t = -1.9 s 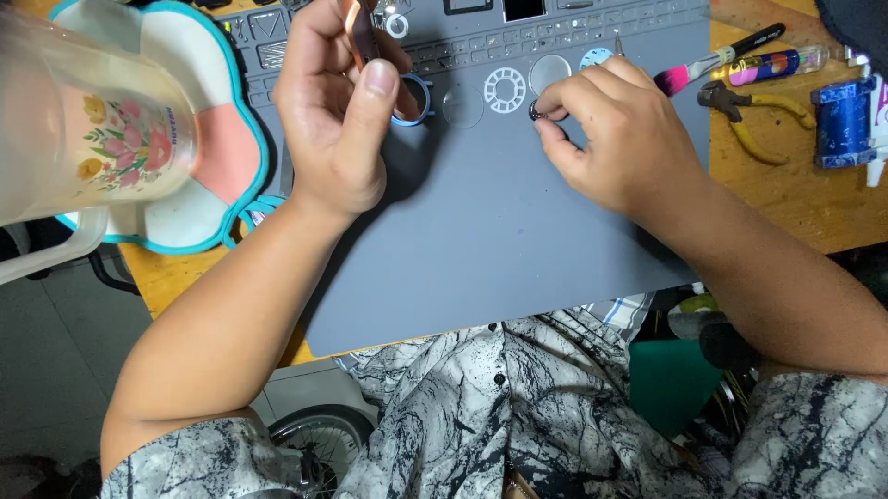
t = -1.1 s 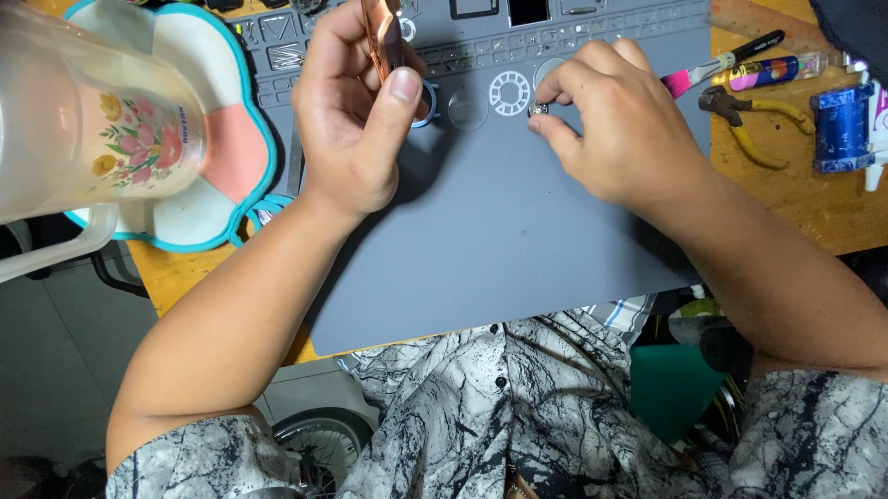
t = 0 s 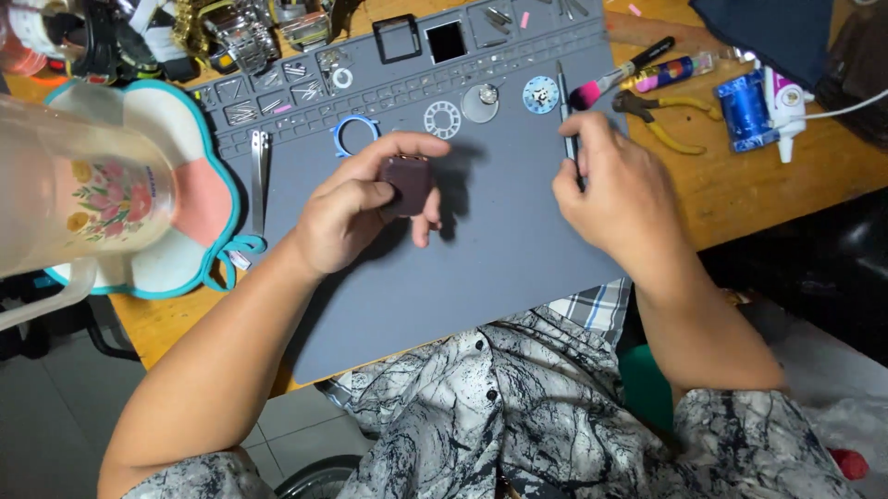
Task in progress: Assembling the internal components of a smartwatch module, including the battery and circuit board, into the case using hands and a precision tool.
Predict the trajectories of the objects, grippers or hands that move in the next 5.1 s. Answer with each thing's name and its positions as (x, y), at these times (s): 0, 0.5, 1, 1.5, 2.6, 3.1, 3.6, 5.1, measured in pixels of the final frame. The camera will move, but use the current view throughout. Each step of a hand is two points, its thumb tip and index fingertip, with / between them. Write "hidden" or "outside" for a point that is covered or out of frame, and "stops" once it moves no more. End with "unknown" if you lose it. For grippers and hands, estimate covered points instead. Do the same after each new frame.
rose-gold smartwatch case: (405, 184) (405, 181) (411, 182) (413, 181) (374, 123) (374, 127) (376, 127) (351, 121)
gray precision screwdriver: (569, 128) (595, 125) (652, 83) (581, 94) (539, 125) (535, 174) (517, 180) (502, 182)
dark maroon watch back cover: (405, 186) (405, 183) (411, 181) (413, 180) (377, 121) (375, 123) (377, 124) (351, 117)
left hand: (386, 205)/(443, 153) (410, 184)/(438, 154) (430, 186)/(451, 163) (428, 181)/(451, 165) (353, 123)/(380, 91) (338, 117)/(383, 75) (338, 119)/(384, 76) (314, 113)/(353, 62)
right hand: (570, 168)/(570, 133) (580, 159)/(581, 146) (679, 83)/(623, 79) (587, 102)/(579, 85) (539, 115)/(534, 102) (524, 189)/(509, 155) (497, 188)/(497, 160) (474, 196)/(468, 163)

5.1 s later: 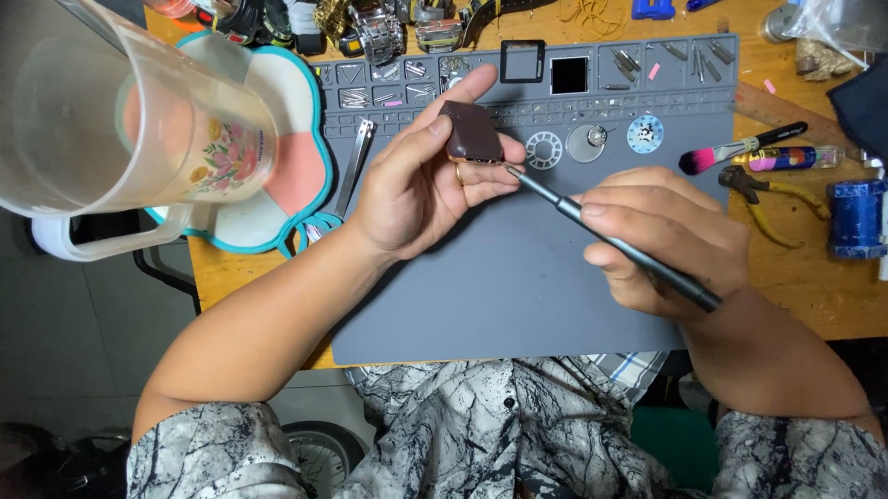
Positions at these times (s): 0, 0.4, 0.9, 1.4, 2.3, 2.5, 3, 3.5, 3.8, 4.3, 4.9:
rose-gold smartwatch case: (472, 136) (471, 139) (470, 126) (477, 131) (485, 141) (485, 139) (486, 138) (493, 141) (497, 147) (492, 148) (514, 179)
gray precision screwdriver: (616, 240) (603, 247) (590, 238) (603, 239) (612, 251) (608, 249) (614, 248) (623, 246) (616, 249) (594, 240) (615, 178)
dark maroon watch back cover: (473, 132) (472, 135) (472, 122) (479, 127) (489, 139) (489, 136) (488, 136) (495, 140) (500, 146) (498, 146) (521, 179)
left hand: (446, 123)/(487, 77) (444, 124)/(492, 81) (444, 119)/(483, 71) (454, 127)/(489, 75) (474, 152)/(496, 89) (476, 152)/(494, 87) (485, 159)/(483, 81) (503, 179)/(490, 95) (510, 190)/(495, 99) (513, 191)/(495, 96) (522, 211)/(524, 122)
right hand: (592, 252)/(592, 215) (584, 258)/(576, 229) (569, 228)/(565, 229) (581, 243)/(580, 221) (592, 259)/(587, 231) (590, 257)/(585, 229) (588, 262)/(590, 218) (602, 257)/(603, 220) (597, 260)/(599, 224) (584, 241)/(574, 228) (576, 217)/(579, 201)

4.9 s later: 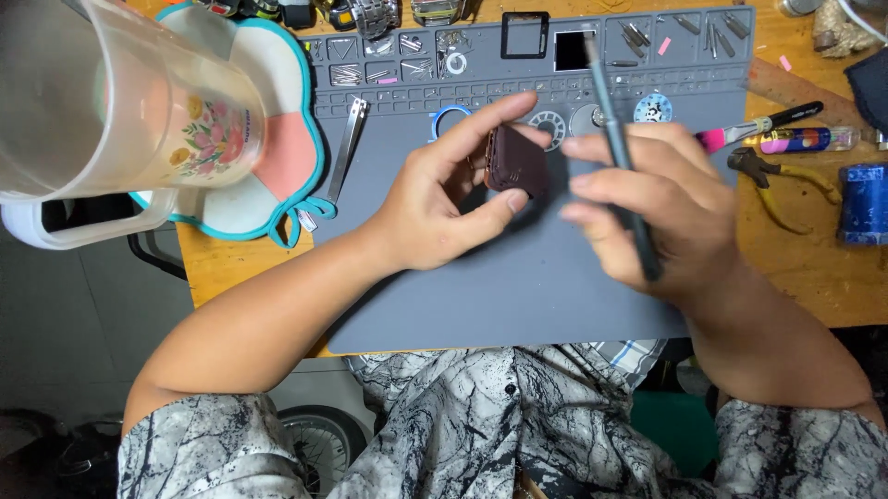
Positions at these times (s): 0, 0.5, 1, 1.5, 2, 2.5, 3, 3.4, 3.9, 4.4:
rose-gold smartwatch case: (513, 161) (512, 161) (448, 98) (464, 116) (470, 125) (485, 132) (488, 137) (489, 142) (488, 140) (497, 139)
gray precision screwdriver: (622, 159) (660, 125) (624, 151) (623, 155) (621, 144) (657, 155) (627, 207) (608, 211) (611, 209) (593, 216)
dark maroon watch back cover: (520, 161) (585, 127) (592, 176) (594, 192) (604, 179) (616, 162) stops
silver battery with yellow tape: hidden (523, 161) (456, 101) (472, 121) (478, 130) (494, 136) (502, 146) (503, 149) (501, 149) (510, 145)
left hand: (521, 195)/(525, 99) (515, 189)/(522, 91) (445, 131)/(445, 37) (460, 137)/(469, 57) (473, 138)/(479, 67) (488, 140)/(494, 70) (495, 146)/(506, 74) (496, 151)/(512, 81) (493, 152)/(512, 83) (502, 153)/(514, 78)
right hand: (579, 202)/(583, 184) (619, 133)/(621, 128) (635, 178)/(608, 168) (637, 184)/(613, 177) (602, 207)/(613, 174) (614, 181)/(612, 153) (610, 235)/(598, 175) (596, 232)/(582, 185) (598, 237)/(583, 180) (567, 241)/(571, 187)

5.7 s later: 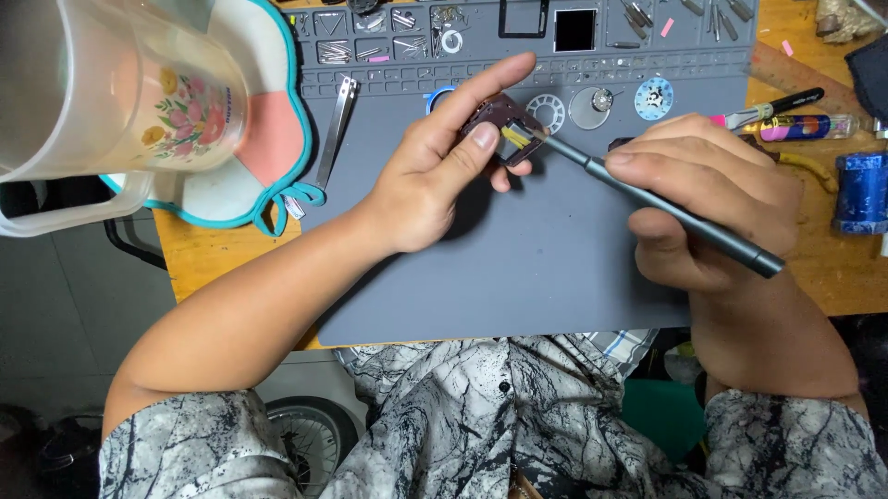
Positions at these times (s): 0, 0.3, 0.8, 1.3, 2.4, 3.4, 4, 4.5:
rose-gold smartwatch case: (504, 129) (505, 130) (511, 139) (513, 143) (521, 167) (523, 162) (521, 162) (508, 131)
gray precision screwdriver: (655, 201) (642, 195) (673, 175) (653, 206) (712, 147) (680, 224) (714, 148) (689, 201)
silver battery with yellow tape: (513, 139) (516, 140) (520, 149) (522, 154) (530, 178) (531, 173) (528, 177) (521, 166)
left hand: (494, 132)/(525, 62) (498, 136)/(525, 62) (502, 145)/(533, 80) (506, 145)/(540, 84) (509, 167)/(557, 119) (510, 167)/(557, 123) (509, 164)/(553, 109) (500, 150)/(530, 79)
right hand: (638, 223)/(618, 166) (614, 218)/(606, 159) (641, 184)/(616, 142) (611, 226)/(607, 179) (716, 140)/(652, 132) (645, 239)/(623, 189) (722, 142)/(654, 134) (674, 218)/(633, 174)

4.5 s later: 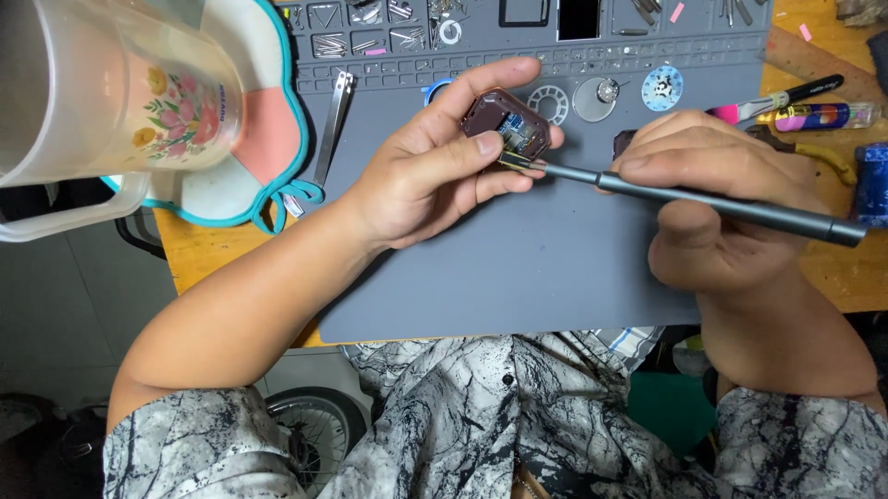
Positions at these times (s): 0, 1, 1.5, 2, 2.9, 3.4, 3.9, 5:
rose-gold smartwatch case: (505, 126) (531, 167) (540, 214) (535, 223) stops
gray precision screwdriver: (694, 200) (712, 168) (693, 145) (602, 179) (706, 218) (705, 197) (710, 179) (705, 201)
silver battery with yellow tape: (519, 162) (633, 136) (632, 115) (553, 170) (510, 131) (509, 154) (508, 164) (506, 166)
left hand: (496, 146)/(529, 70) (517, 163)/(553, 113) (532, 242)/(574, 223) (533, 197)/(541, 139) (488, 144)/(529, 91) (481, 143)/(540, 117) (485, 150)/(543, 131) (485, 150)/(542, 135)
right hand: (677, 219)/(636, 170) (629, 140)/(639, 119) (625, 116)/(645, 100) (567, 176)/(558, 148) (680, 243)/(680, 189) (712, 212)/(685, 173) (731, 191)/(690, 155) (692, 206)/(687, 177)

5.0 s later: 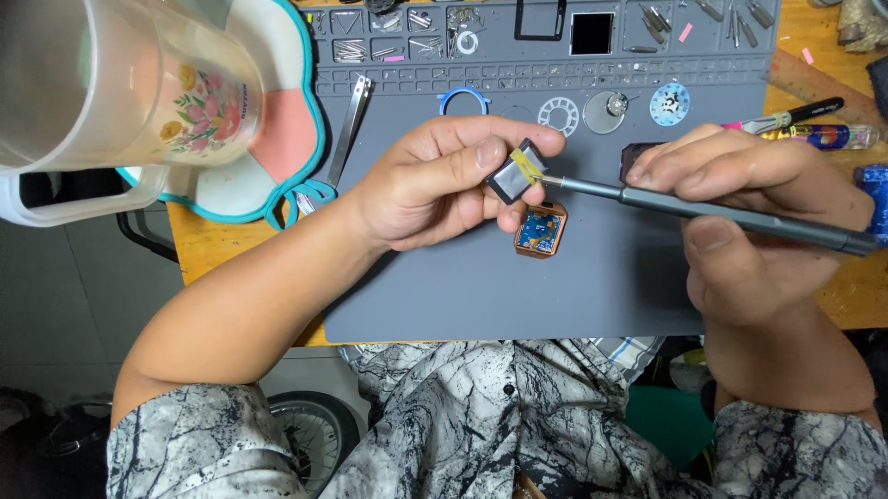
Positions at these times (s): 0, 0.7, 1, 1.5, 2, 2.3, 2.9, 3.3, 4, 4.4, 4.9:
gray precision screwdriver: (708, 211) (699, 226) (698, 228) (695, 231) (691, 236) (693, 207) (665, 162) (632, 123) (614, 153) (567, 217) (579, 213)
silver battery with yellow tape: (516, 172) (511, 171) (511, 171) (512, 173) (515, 169) (513, 167) (518, 175) (531, 179) (540, 197) (543, 189) (540, 198)
left hand: (496, 155)/(551, 144) (492, 151)/(551, 143) (493, 153)/(548, 145) (493, 153)/(551, 146) (495, 155)/(550, 144) (494, 151)/(548, 140) (500, 162)/(550, 153) (515, 175)/(553, 158) (521, 193)/(561, 166) (527, 187)/(555, 167) (529, 211)/(563, 174)
right hand: (696, 214)/(691, 187) (690, 236)/(693, 200) (689, 239)/(688, 202) (685, 243)/(680, 206) (670, 246)/(673, 210) (682, 207)/(682, 182) (673, 169)/(644, 153) (670, 83)/(610, 119) (590, 152)/(565, 159) (529, 226)/(540, 203) (555, 226)/(547, 221)

